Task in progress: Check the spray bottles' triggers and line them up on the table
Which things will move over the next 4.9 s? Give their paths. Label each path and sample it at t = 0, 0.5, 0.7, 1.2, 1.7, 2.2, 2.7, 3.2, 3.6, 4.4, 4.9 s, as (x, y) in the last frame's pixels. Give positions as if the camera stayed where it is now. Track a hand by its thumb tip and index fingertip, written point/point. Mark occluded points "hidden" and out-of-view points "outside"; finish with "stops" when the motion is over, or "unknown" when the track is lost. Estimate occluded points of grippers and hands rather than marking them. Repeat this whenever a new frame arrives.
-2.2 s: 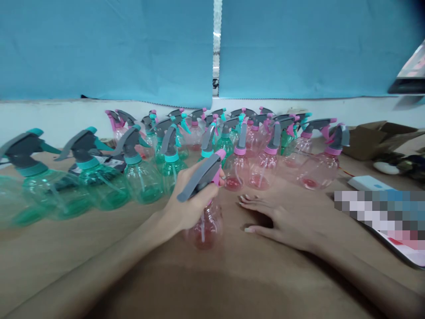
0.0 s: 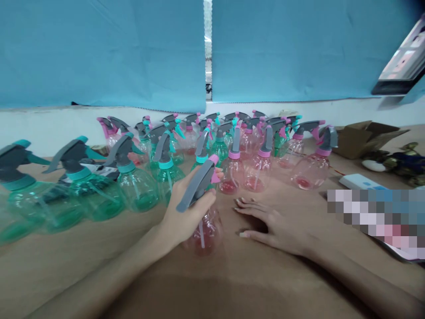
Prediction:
pink spray bottle: (202, 216) (201, 216) (201, 218) (204, 216) (204, 215) (204, 216) (202, 218) (204, 216) (205, 214) (274, 204) (307, 188)
right hand: (245, 238)/(236, 209) (245, 238)/(236, 210) (245, 239)/(236, 210) (244, 239)/(236, 211) (245, 239)/(236, 211) (244, 238)/(236, 210) (246, 237)/(238, 205) (246, 237)/(239, 204) (245, 237)/(239, 205) (267, 260)/(264, 197) (305, 210)/(304, 178)

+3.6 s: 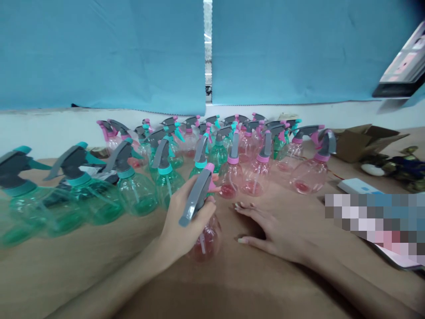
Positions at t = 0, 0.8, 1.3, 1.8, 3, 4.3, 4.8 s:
pink spray bottle: (203, 222) (270, 213) (304, 195) (293, 175) (285, 163) (286, 167) (286, 167)
pink spray bottle: (313, 167) (313, 167) (313, 167) (313, 167) (313, 167) (312, 164) (308, 183)
left hand: (211, 198)/(217, 183) (286, 202)/(280, 185) (310, 206)/(291, 167) (266, 220)/(270, 200) (266, 220)/(273, 203) (267, 225)/(276, 209) (257, 248)/(266, 230)
right hand: (242, 242)/(237, 209) (264, 267)/(261, 204) (302, 216)/(301, 184) (289, 189)/(295, 169) (284, 176)/(294, 158) (311, 164)/(329, 151) unknown

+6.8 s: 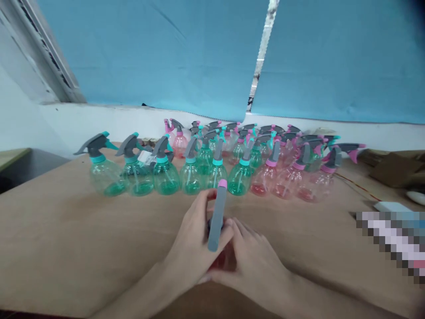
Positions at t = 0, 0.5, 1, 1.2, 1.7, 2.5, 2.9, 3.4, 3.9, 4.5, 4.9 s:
pink spray bottle: (220, 237) (237, 218) (247, 207) stops
left hand: (227, 220)/(223, 195) (243, 203)/(246, 186) (255, 192)/(258, 183) (255, 190)/(258, 184) (252, 193)/(254, 190) stops
right hand: (201, 275)/(218, 238) (245, 266)/(244, 213) (257, 257)/(251, 215) (257, 256)/(249, 214) (258, 255)/(249, 215) (258, 247)/(248, 216) (259, 249)/(248, 216) (258, 249)/(248, 216) stops

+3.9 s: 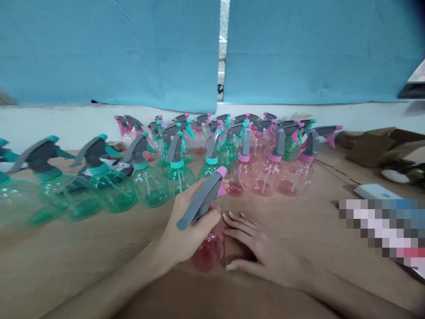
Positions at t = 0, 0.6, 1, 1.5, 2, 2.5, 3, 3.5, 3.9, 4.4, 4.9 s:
left hand: (215, 206)/(214, 206) (215, 207)/(216, 206) (215, 207)/(216, 205) (213, 206)/(216, 205) (215, 208)/(223, 191) (214, 207)/(215, 203) (214, 207)/(215, 203) (214, 206)/(216, 203) (214, 206)/(220, 197) (215, 208)/(217, 202) (212, 207)/(216, 205)

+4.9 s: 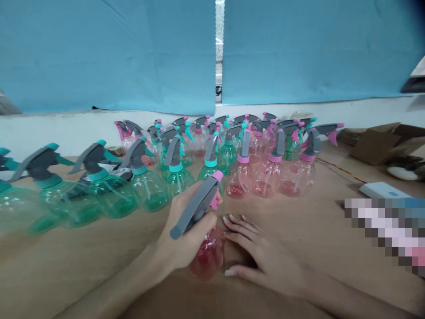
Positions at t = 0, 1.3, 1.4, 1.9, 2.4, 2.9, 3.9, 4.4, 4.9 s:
pink spray bottle: (205, 237) (206, 235) (207, 236) (206, 233) (201, 228) (199, 218) (197, 215) (197, 214) (202, 214)
left hand: (210, 212)/(214, 210) (211, 215)/(213, 211) (212, 216)/(215, 206) (214, 219)/(224, 192) (207, 211)/(211, 206) (205, 205)/(211, 189) (202, 202)/(212, 183) (201, 200)/(208, 191) (207, 196)/(210, 187)
right hand: (231, 279)/(222, 235) (230, 279)/(222, 235) (230, 279)/(222, 234) (231, 277)/(220, 235) (231, 278)/(220, 234) (229, 277)/(220, 236) (228, 261)/(218, 228) (228, 256)/(217, 228) (234, 255)/(223, 222)

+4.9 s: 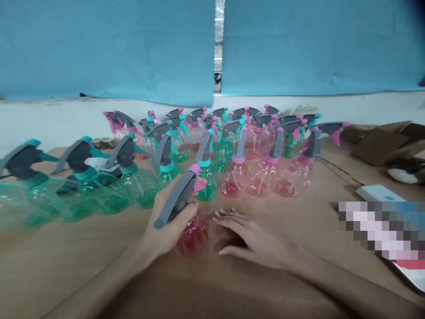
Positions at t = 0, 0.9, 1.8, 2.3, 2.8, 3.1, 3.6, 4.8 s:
pink spray bottle: (191, 220) (313, 226) (357, 170) (333, 168) (333, 167) (335, 172) stops
left hand: (196, 201)/(200, 192) (344, 204)/(317, 179) (286, 234)/(290, 208) (283, 232)/(287, 208) (273, 236)/(279, 213) (248, 234)/(255, 216) (167, 247)/(173, 237) unknown
right hand: (223, 256)/(214, 222) (289, 254)/(293, 203) (339, 186)/(350, 165) (322, 183)/(331, 162) (329, 188)/(355, 159) (308, 236)/(303, 205) (186, 272)/(175, 249) (13, 281)/(10, 240)

